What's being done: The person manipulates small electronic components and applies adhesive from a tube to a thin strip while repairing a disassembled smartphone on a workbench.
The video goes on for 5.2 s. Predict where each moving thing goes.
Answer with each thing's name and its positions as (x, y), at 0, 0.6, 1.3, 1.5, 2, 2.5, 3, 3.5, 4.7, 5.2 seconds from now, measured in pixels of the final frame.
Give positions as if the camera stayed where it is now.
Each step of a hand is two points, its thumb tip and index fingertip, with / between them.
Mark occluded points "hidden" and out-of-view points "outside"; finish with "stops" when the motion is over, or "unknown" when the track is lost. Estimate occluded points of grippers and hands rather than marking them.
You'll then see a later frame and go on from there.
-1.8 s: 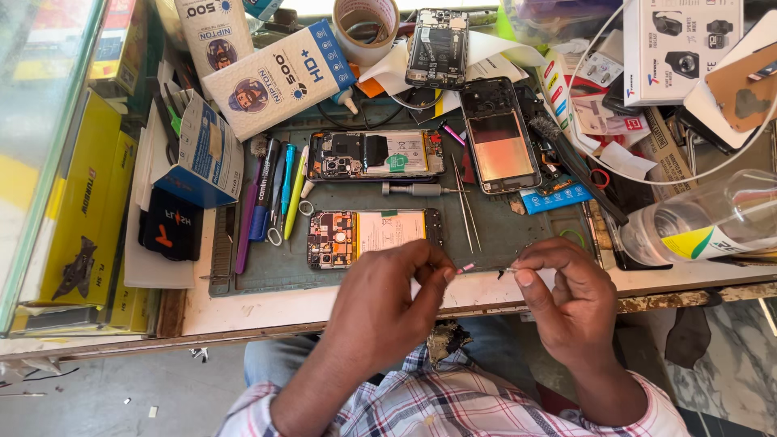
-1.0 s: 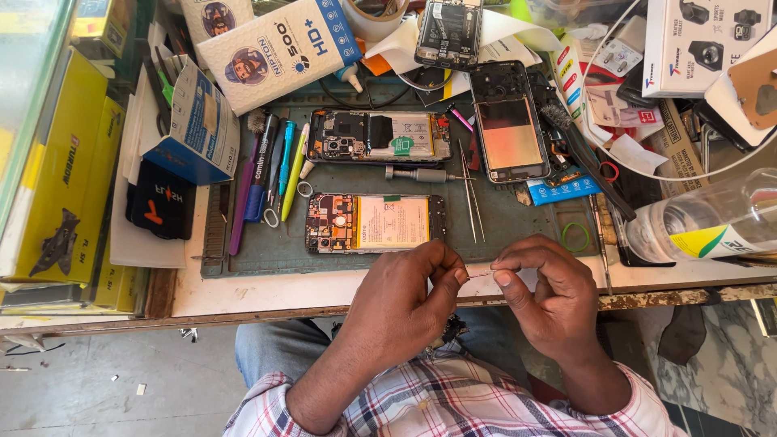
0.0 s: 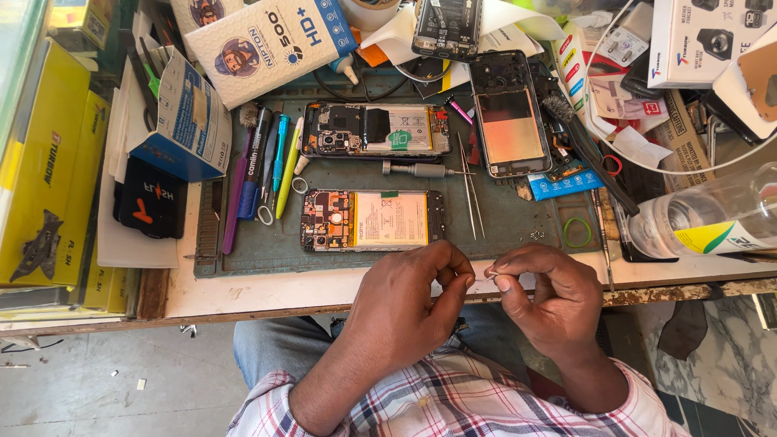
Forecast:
thin black flex cable strip: (489, 276) (494, 272) (500, 266) (501, 266) (505, 265) (503, 267) stops
left hand: (464, 283)/(459, 279) (466, 278)/(458, 278) (469, 282)/(464, 262) (480, 293)/(468, 266) (458, 286)/(452, 276) (482, 286)/(478, 273) (476, 283)/(474, 274) (481, 292)/(478, 281) stops
right hand: (501, 282)/(504, 268) (506, 280)/(510, 268) (511, 278)/(516, 263) (512, 279)/(518, 264) (516, 281)/(524, 263) (507, 282)/(517, 269) stops

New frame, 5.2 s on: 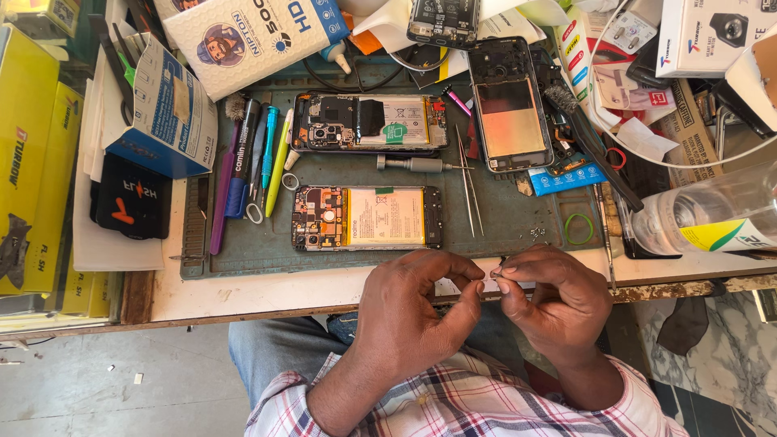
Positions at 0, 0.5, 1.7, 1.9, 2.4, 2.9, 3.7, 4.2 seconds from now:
thin black flex cable strip: (498, 269) (496, 271) (497, 270) (497, 270) (497, 270) (504, 266) (552, 249) (506, 264)
longer tiny metal strip: hidden hidden hidden hidden hidden (488, 281) (494, 236) (498, 209)
left hand: (476, 290)/(470, 279) (475, 294)/(469, 284) (474, 295)/(468, 286) (471, 293)/(470, 280) (474, 291)/(470, 282) (476, 290)/(468, 284) (496, 218)/(490, 221) (474, 275)/(477, 254)
right hand: (502, 282)/(511, 270) (495, 288)/(508, 275) (496, 288)/(508, 278) (496, 288)/(508, 278) (499, 286)/(511, 276) (510, 278)/(518, 268) (557, 256)/(569, 247) (512, 279)/(526, 270)

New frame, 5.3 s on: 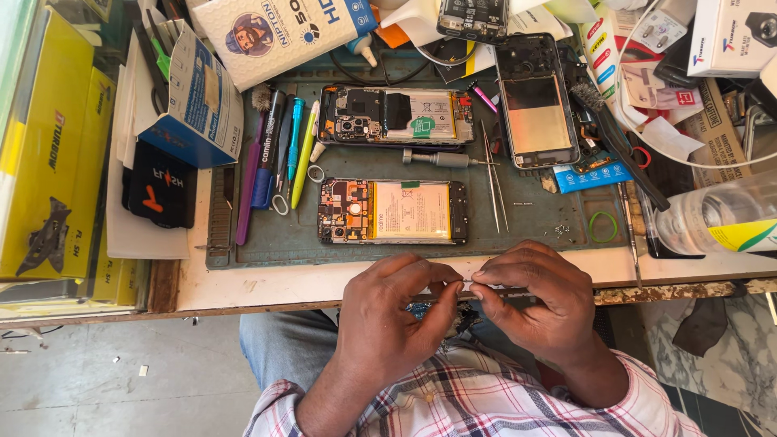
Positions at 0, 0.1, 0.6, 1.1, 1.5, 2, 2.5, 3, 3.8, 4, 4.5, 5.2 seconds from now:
thin black flex cable strip: (467, 282) (467, 282) (469, 282) (468, 282) (468, 283) (466, 283) (466, 280) (463, 279) (486, 270) (499, 254) (492, 236) hidden
shorter tiny metal strip: hidden hidden hidden hidden hidden hidden hidden hidden (481, 269) (482, 264) (484, 251) (488, 234)
left hand: (452, 291)/(450, 281) (453, 292)/(451, 280) (458, 289)/(453, 277) (456, 292)/(453, 283) (456, 295)/(452, 286) (456, 297)/(452, 287) (454, 293)/(452, 282) (451, 294)/(447, 280) (449, 288)/(446, 279) (448, 289)/(446, 278) (448, 288)/(447, 277) (416, 290)/(418, 274)
right hand: (473, 290)/(483, 275) (471, 292)/(482, 277) (475, 292)/(483, 280) (471, 299)/(480, 282) (471, 297)/(481, 283) (468, 293)/(479, 281) (472, 290)/(480, 276) (472, 287)/(478, 275) (490, 275)/(496, 267) (506, 263)/(514, 252) (503, 246)/(504, 233) (518, 240)/(523, 232)

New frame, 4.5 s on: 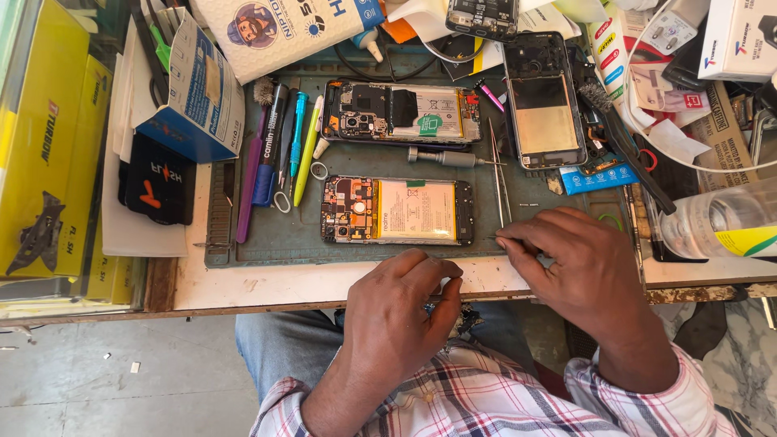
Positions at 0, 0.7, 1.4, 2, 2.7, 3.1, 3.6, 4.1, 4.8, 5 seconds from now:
thin black flex cable strip: (497, 235) hidden hidden hidden (534, 255) stops
shorter tiny metal strip: (489, 250) (493, 232) stops
small white tape ring: (282, 202) (282, 202) (277, 206) (360, 260) (480, 321) (482, 330) (465, 322) (451, 306) stops
left hand: (452, 288)/(451, 277) (420, 290)/(423, 273) (278, 219)/(274, 209) (346, 278)/(351, 265) (473, 339)/(455, 326) (476, 350)/(462, 332) (460, 337)/(449, 331) (444, 316)/(443, 307) (443, 312)/(449, 293) (440, 309)/(448, 284)
right hand: (508, 246)/(509, 233) (522, 240)/(528, 232) (508, 247)/(515, 240) (510, 248)/(521, 243) (482, 322)/(493, 302) (476, 331)/(491, 309) (488, 317)/(498, 302) (617, 243)/(629, 230) (563, 204)/(567, 191) (553, 188)/(568, 179)

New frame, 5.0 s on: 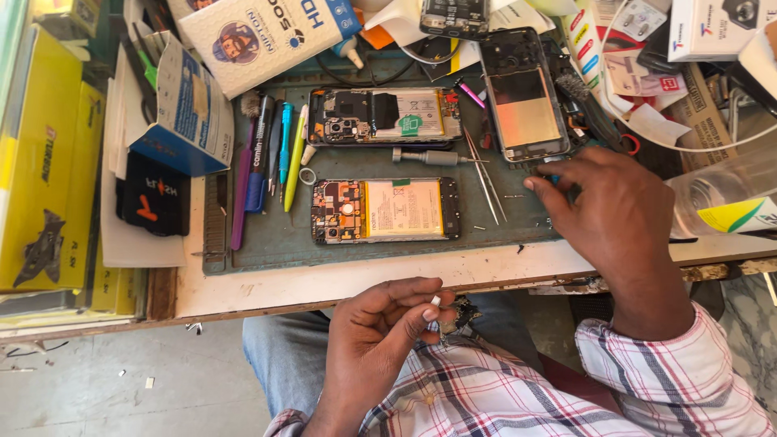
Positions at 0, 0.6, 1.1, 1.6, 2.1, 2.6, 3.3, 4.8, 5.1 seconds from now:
small white tape ring: (436, 301) (435, 297) (436, 300) (440, 303) (439, 303) (439, 303) (174, 314) hidden hidden
flat blue packet: (552, 170) hidden hidden (566, 170) (575, 171) (589, 170) stops
steel scalpel blade: hidden hidden hidden hidden hidden hidden hidden (167, 250) (425, 280)
left hand: (427, 309)/(435, 284) (429, 309)/(432, 281) (430, 312)/(433, 282) (433, 316)/(436, 286) (435, 316)/(438, 286) (436, 314)/(442, 296) (186, 311)/(188, 300) (221, 244)/(239, 243) (431, 293)/(435, 293)
right hand: (533, 182)/(546, 172) (527, 182)/(546, 176) (538, 186)/(554, 174) (554, 185)/(562, 177) (564, 174)/(573, 168) (611, 167)/(614, 152) (576, 212)/(581, 199) (553, 249)/(554, 232) (494, 298)/(491, 269)

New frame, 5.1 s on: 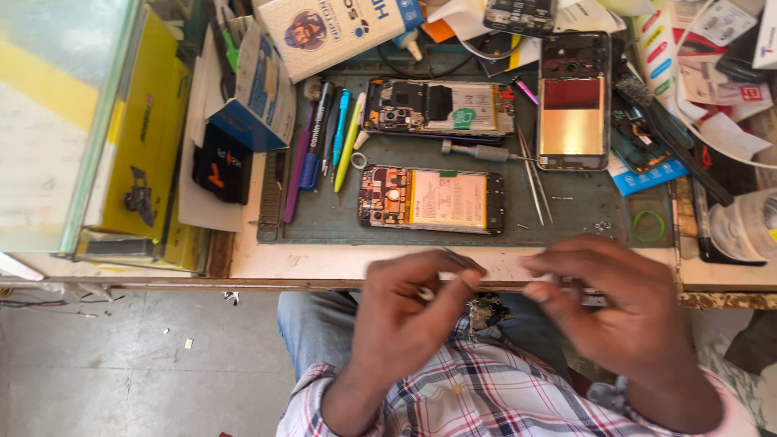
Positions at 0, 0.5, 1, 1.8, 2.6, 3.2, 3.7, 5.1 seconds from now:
small white tape ring: hidden hidden (478, 265) (491, 288) (504, 299) (508, 298) (509, 306) (487, 300)
steel scalpel blade: (467, 265) (509, 289) (532, 275) (512, 292) (513, 297) (514, 300) hidden (526, 272)
left hand: (471, 277)/(475, 279) (480, 285)/(496, 274) (478, 272)/(501, 251) (491, 299)/(490, 282) (507, 313)/(500, 296) (503, 308)/(499, 298) (509, 313)/(495, 309) (483, 304)/(476, 297)
right hand: (534, 292)/(534, 264) (551, 285)/(547, 271) (552, 287)/(550, 257) (537, 311)/(535, 293) (529, 314)/(524, 299) (529, 317)/(522, 302) (520, 327)/(510, 309) (531, 309)/(511, 290)

